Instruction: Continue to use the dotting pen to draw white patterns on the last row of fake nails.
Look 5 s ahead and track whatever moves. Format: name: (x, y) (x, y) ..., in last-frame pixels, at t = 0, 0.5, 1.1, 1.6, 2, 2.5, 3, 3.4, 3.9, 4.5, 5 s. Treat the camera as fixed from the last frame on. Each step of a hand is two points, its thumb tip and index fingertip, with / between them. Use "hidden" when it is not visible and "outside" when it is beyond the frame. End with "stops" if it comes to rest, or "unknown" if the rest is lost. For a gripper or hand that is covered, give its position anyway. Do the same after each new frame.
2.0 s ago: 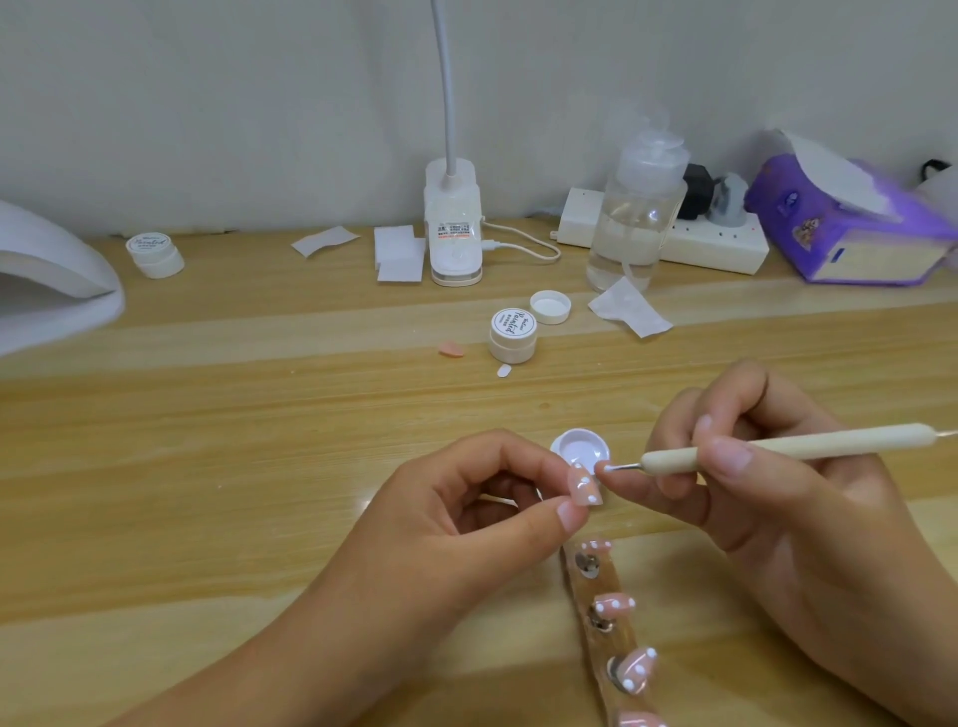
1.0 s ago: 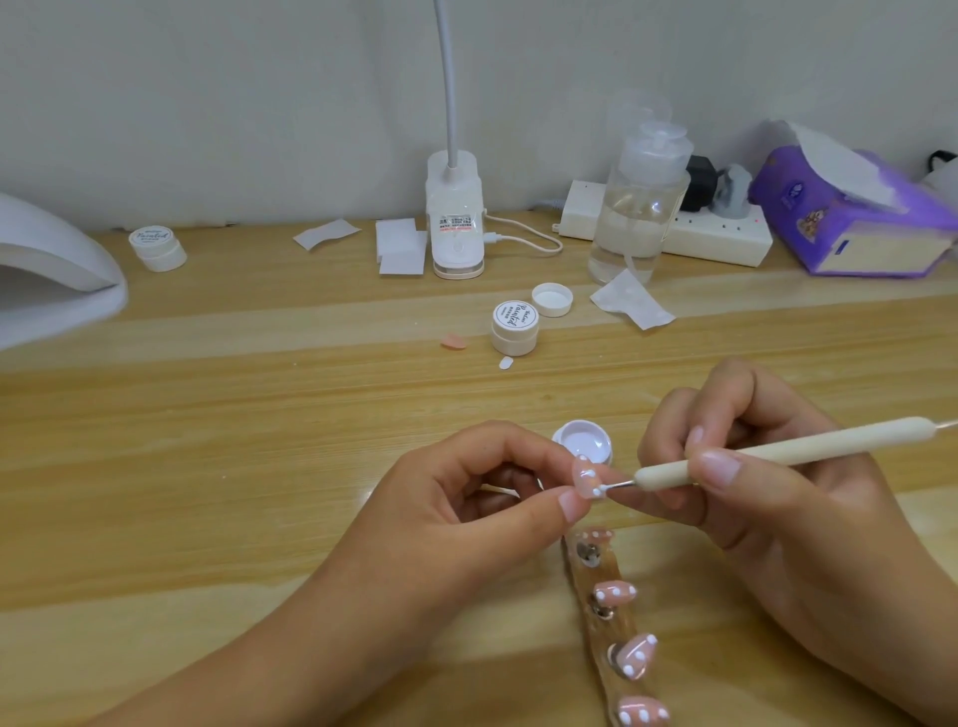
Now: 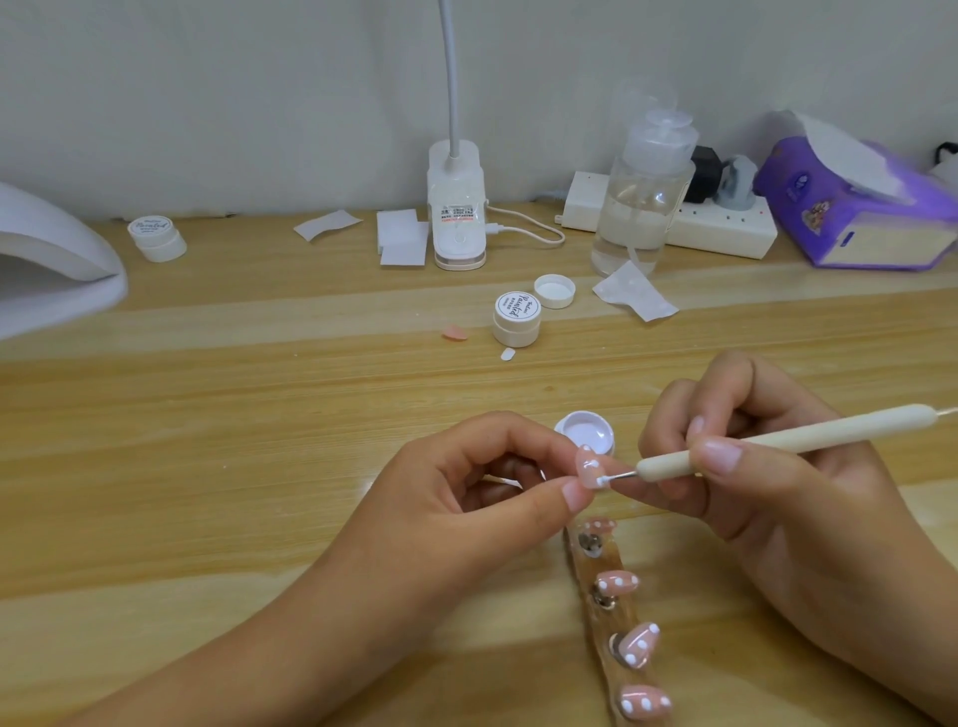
cream dotting pen: (786, 442) (788, 426) (785, 435) (784, 435) (782, 435) (780, 425) (775, 428) (775, 427) (769, 425) (810, 365) (819, 370)
pink polka-dot fake nail on a metal stand: (591, 469) (597, 477) (599, 477) (599, 477) (598, 477) (601, 482) (600, 482) (600, 481) (601, 483) (582, 462) outside
left hand: (597, 504)/(602, 493) (599, 511)/(607, 499) (600, 514)/(604, 498) (598, 513)/(602, 497) (600, 515)/(604, 499) (606, 514)/(613, 502) (604, 516)/(611, 504) (600, 515)/(607, 504) (601, 519)/(609, 505) (603, 502)/(595, 471) outside
right hand: (700, 458)/(719, 459) (708, 437)/(722, 450) (697, 449)/(714, 459) (699, 451)/(713, 457) (694, 443)/(711, 454) (698, 439)/(709, 449) (693, 440)/(704, 449) (690, 442)/(703, 449) (694, 435)/(702, 447) (741, 343)/(734, 336) (730, 337)/(745, 340)

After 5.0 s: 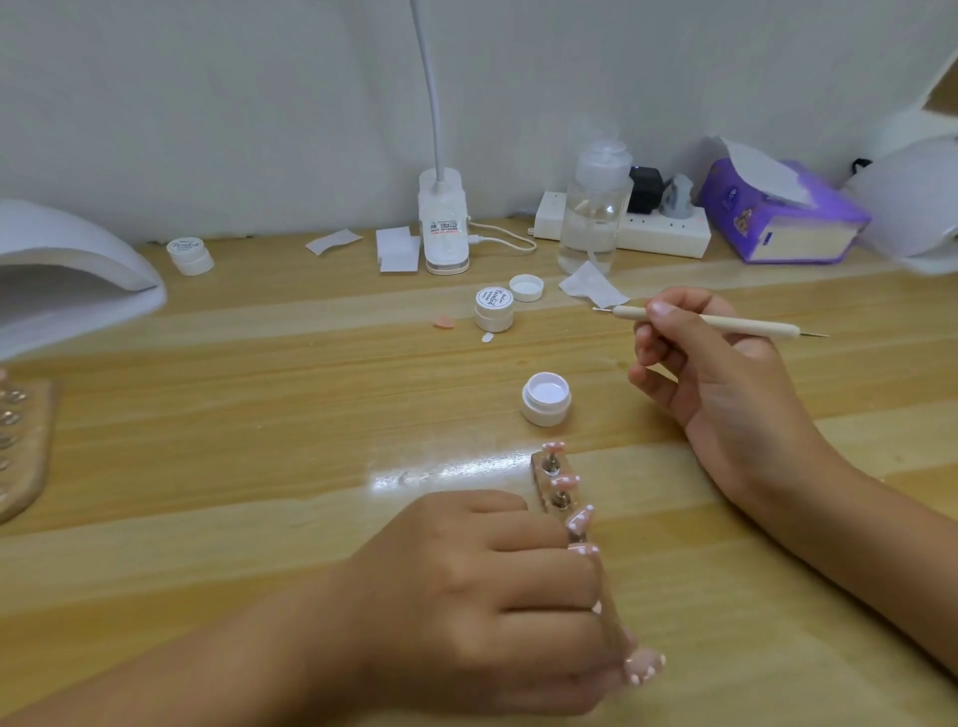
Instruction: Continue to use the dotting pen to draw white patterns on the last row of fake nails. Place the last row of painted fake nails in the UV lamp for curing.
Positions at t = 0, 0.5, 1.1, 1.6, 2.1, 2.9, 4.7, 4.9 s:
cream dotting pen: (707, 322) (703, 323) (706, 327) (697, 338) (698, 335) (633, 396) (581, 411) (581, 411)
pink polka-dot fake nail on a metal stand: (642, 664) (605, 611) (607, 611) (607, 611) (607, 611) (607, 611) hidden outside
wooden holder strip with polka-dot nails: (582, 552) (582, 552) (582, 552) (582, 552) (582, 552) (582, 552) hidden outside
left hand: (633, 618)/(586, 615) (582, 575)/(542, 576) (563, 552)/(551, 547) (532, 564)/(508, 562) (551, 558)/(573, 554) (529, 553)/(556, 544) unknown
right hand: (647, 304)/(654, 303) (637, 309)/(645, 309) (636, 313)/(640, 314) (627, 325)/(629, 325) (638, 325)/(633, 322) (606, 386)/(582, 358) unknown

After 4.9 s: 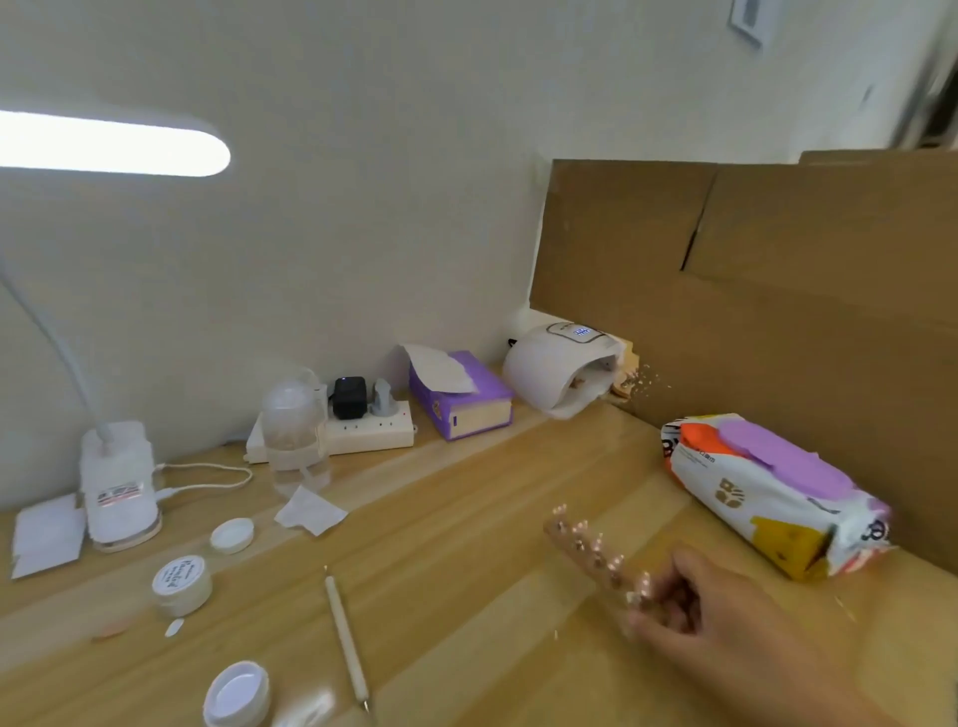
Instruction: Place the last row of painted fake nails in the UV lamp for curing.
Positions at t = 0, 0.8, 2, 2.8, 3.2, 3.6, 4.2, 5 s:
wooden holder strip with polka-dot nails: (602, 565) (539, 420) stops
wooden holder strip with pink nails: hidden (582, 376) (591, 377) (598, 375) (587, 395) (581, 389) (601, 375) (575, 358)
right hand: (615, 636)/(642, 617) (595, 401)/(582, 394) (588, 415)/(588, 398) (595, 401)/(596, 395) (585, 426)/(584, 414) (589, 422)/(578, 406) (602, 411)/(599, 409) (543, 446)/(554, 435)

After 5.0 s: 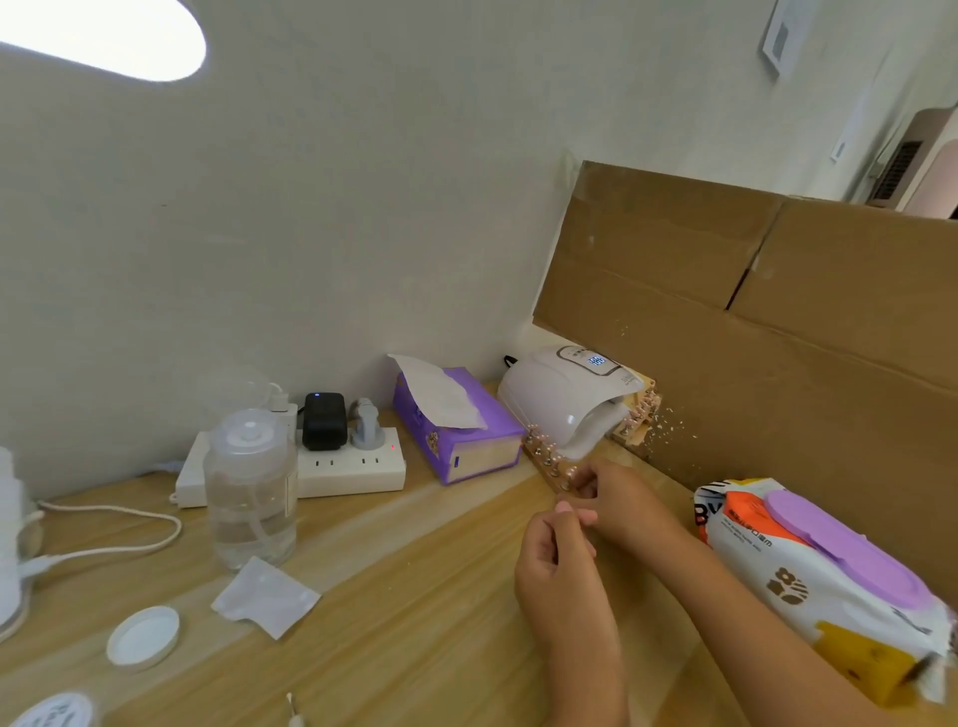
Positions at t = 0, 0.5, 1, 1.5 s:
wooden holder strip with polka-dot nails: (551, 463) (622, 435) hidden hidden
right hand: (556, 499)/(569, 486) (634, 454)/(658, 451) (627, 407)/(621, 407) (592, 350)/(586, 342)

